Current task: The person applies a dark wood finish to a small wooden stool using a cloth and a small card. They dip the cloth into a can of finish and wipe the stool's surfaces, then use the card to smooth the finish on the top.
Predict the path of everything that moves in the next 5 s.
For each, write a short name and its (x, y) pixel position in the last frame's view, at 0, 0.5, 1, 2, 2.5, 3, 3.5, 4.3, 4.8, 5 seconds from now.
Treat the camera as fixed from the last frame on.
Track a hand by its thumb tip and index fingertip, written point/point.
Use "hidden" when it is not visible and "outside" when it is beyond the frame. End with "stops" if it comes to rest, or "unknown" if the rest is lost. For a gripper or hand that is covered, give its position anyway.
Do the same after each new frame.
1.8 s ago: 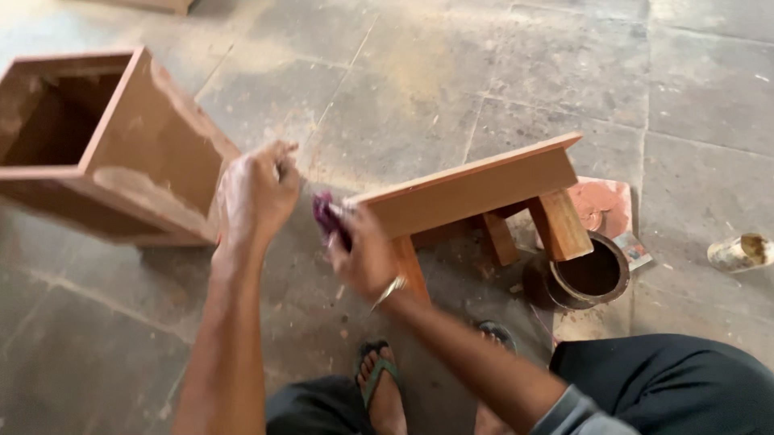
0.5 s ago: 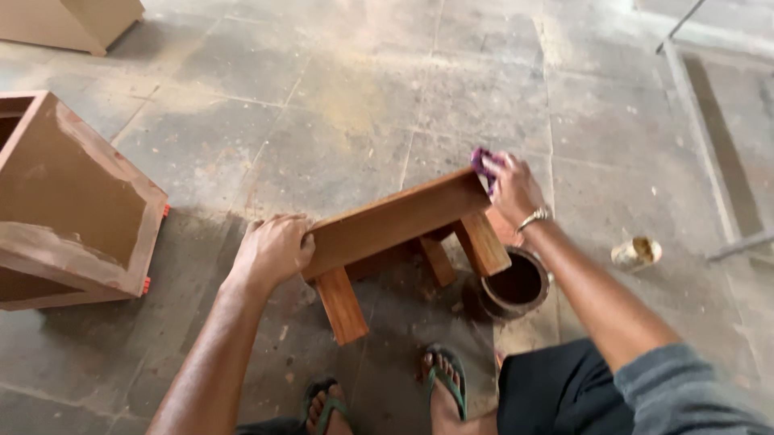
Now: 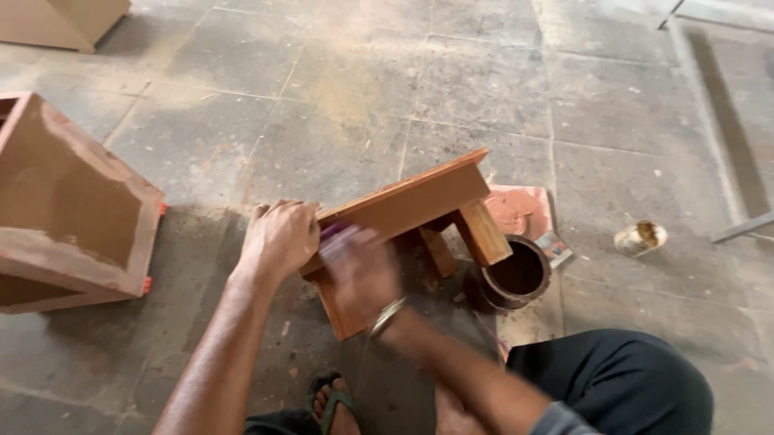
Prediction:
small wooden stool: (405, 217) (389, 225) (400, 226) (394, 227) (397, 226) (401, 223) (399, 230) (386, 231) (373, 212) (391, 185)
purple wiping cloth: (335, 236) (489, 181) (486, 251) hidden hidden hidden hidden hidden hidden hidden
dark can of wood finish: (512, 274) (512, 274) (512, 274) (515, 270) (555, 303) (628, 379) (616, 370) (595, 354) stops
left hand: (311, 224)/(313, 221) (291, 234)/(286, 232) (310, 239)/(305, 223) (296, 247)/(293, 216) (314, 246)/(305, 214) (394, 226)/(392, 239) (263, 221)/(272, 259) (507, 221)/(477, 229) (483, 208)/(442, 207) (460, 193)/(407, 194)
right hand: (343, 260)/(338, 248) (489, 198)/(482, 182) (518, 260)/(488, 256) (527, 259)/(537, 244) (571, 301)/(583, 279) (634, 375)/(644, 373) (571, 232)/(571, 215) (541, 321)/(535, 308) (528, 338)/(524, 326) (523, 346)/(519, 332)

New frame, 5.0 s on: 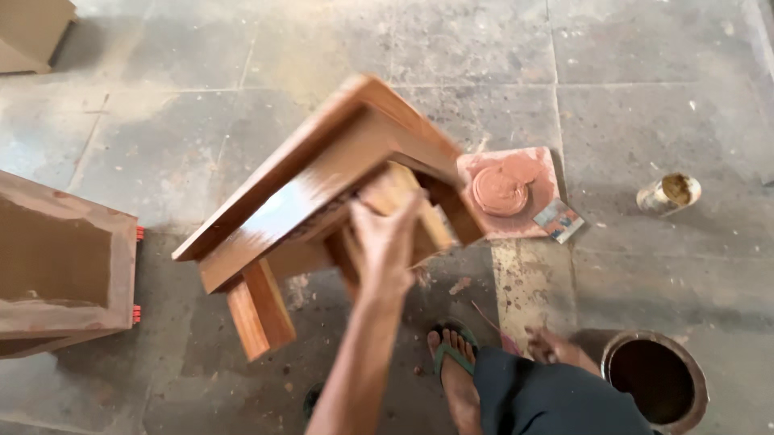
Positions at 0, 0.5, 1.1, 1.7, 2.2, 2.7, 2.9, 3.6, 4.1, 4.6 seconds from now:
small wooden stool: (327, 205) (351, 205) (344, 241) (351, 221) stops
square board with pink putty: (510, 193) (510, 193) (510, 193) (507, 190) (523, 224) (534, 251) stops
small scraper card: (559, 221) (559, 221) (564, 221) (553, 225) (578, 265) (565, 260) (527, 267) (523, 283) (521, 295) (525, 285)
left hand: (419, 195)/(366, 197) (279, 298)/(298, 267) (322, 326)/(337, 315) (489, 241)/(485, 235) (509, 271)/(506, 264) (439, 321)/(440, 322) (408, 318)/(406, 330) (367, 357)/(362, 345) (304, 343)/(296, 340) (432, 340)/(430, 326)
right hand: (528, 338)/(524, 321) (553, 250)/(563, 239) (559, 221)/(569, 217) (558, 213)/(558, 209) (580, 242)/(579, 253) (547, 261)/(552, 269) (521, 256)/(522, 258) (522, 278)/(512, 270) (529, 301)/(523, 296) (509, 279)/(504, 273)

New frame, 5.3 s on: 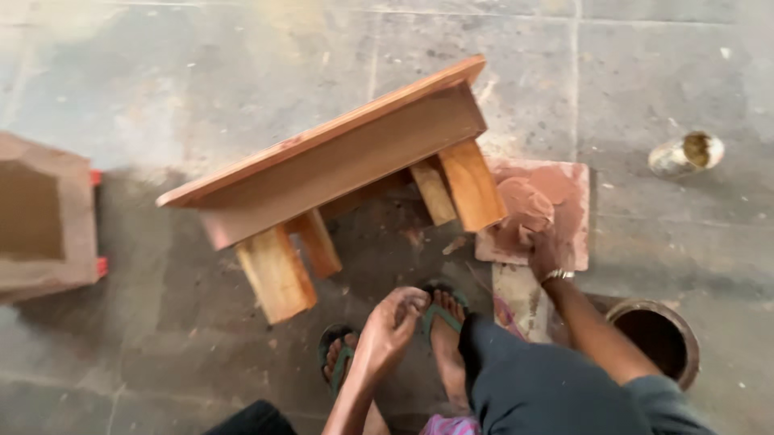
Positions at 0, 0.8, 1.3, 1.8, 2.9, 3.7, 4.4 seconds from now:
small wooden stool: (346, 175) (346, 175) (368, 170) (387, 190) (379, 205) (373, 211) (368, 212)
small scraper card: (532, 232) (480, 102) (363, 154) (305, 243) (293, 252) (307, 300) (377, 189)
left hand: (414, 316)/(421, 300) outside (266, 239)/(297, 235) (254, 286)/(280, 267) (229, 217)/(229, 206) (235, 225)/(229, 200) (234, 224)/(228, 201)
right hand: (522, 239)/(517, 230) (504, 106)/(493, 75) (373, 158)/(366, 138) (336, 253)/(302, 230) (321, 257)/(295, 240) (316, 297)/(298, 280) (381, 207)/(371, 184)

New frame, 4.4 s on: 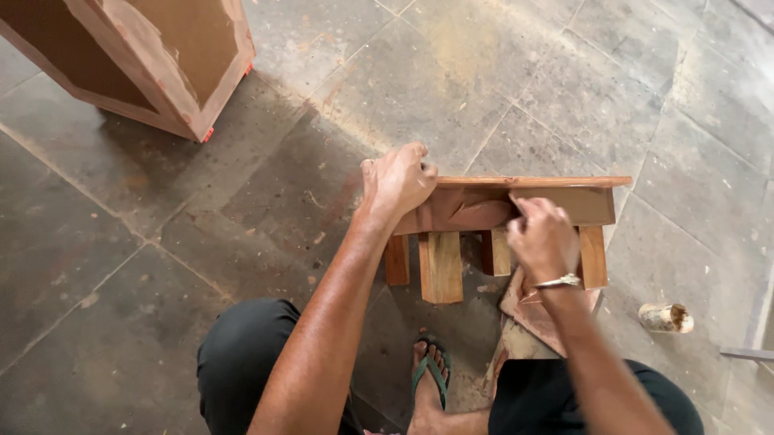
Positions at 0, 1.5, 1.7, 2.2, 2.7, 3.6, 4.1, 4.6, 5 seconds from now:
small scraper card: (518, 205) (486, 233) (583, 208) (599, 206) (599, 207) (585, 214) (589, 206) (602, 228) (550, 216)
left hand: (428, 166)/(421, 151) (461, 176)/(455, 167) (471, 184)/(467, 174) stops
right hand: (514, 218)/(513, 201) (508, 238)/(501, 223) (586, 223)/(573, 198) (594, 216)/(593, 201) (606, 230)/(581, 204) (586, 228)/(569, 209) (595, 213)/(586, 191) (607, 236)/(583, 216) (572, 240)/(554, 219)

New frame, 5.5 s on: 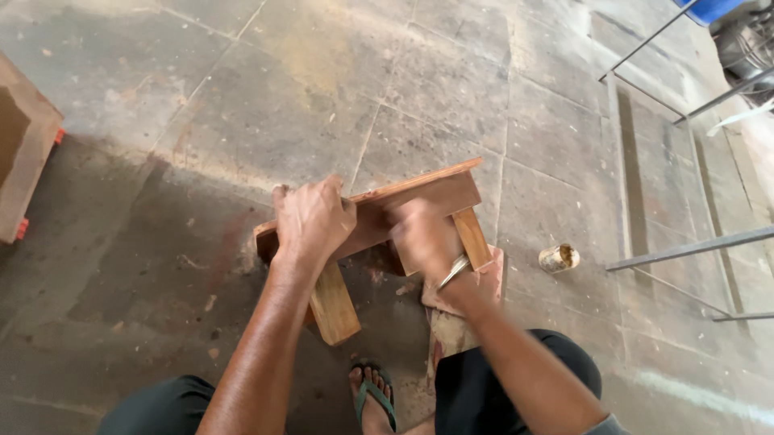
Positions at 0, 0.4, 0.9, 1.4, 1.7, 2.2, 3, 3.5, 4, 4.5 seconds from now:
small scraper card: (397, 222) (407, 209) (428, 200) (367, 225) (318, 283) (313, 266) (326, 293) (349, 295) (341, 287) (330, 282)
left hand: (344, 205)/(336, 196) (327, 201)/(326, 182) (325, 200)/(323, 181) (301, 198)/(295, 181) (289, 203)/(283, 186) (294, 202)/(290, 184) (293, 200)/(288, 185) (297, 202)/(291, 197) (302, 204)/(294, 196) (310, 207)/(303, 204)
right hand: (402, 229)/(405, 220) (422, 232)/(397, 207) (424, 209)/(424, 196) (376, 242)/(364, 220) (349, 286)/(338, 268) (324, 270)/(325, 255) (342, 293)/(323, 272) (380, 311)/(346, 292) (365, 297)/(346, 278) (345, 285)/(336, 267)

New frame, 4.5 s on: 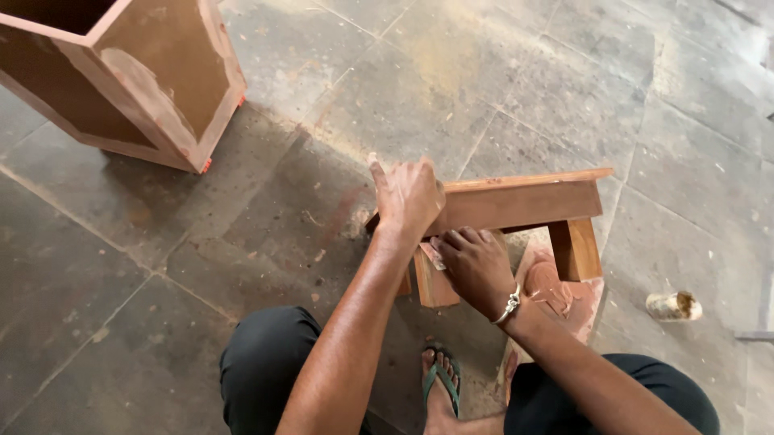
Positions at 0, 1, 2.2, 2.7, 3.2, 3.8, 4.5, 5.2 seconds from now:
small scraper card: (433, 255) (458, 279) (452, 265) (471, 303) (617, 240) (582, 257) (588, 258) (613, 291)
left hand: (431, 184)/(424, 180) (431, 184)/(423, 184) (434, 184)/(427, 183) (430, 183)/(425, 182) (491, 191)/(484, 175) (500, 206)/(497, 175) (499, 206)/(499, 171) (503, 211)/(505, 174)
right hand: (446, 261)/(441, 243) (486, 296)/(462, 266) (470, 280)/(456, 254) (488, 319)/(479, 295) (615, 246)/(611, 230) (605, 294)/(597, 267) (603, 265)/(578, 248) (609, 299)/(604, 278)

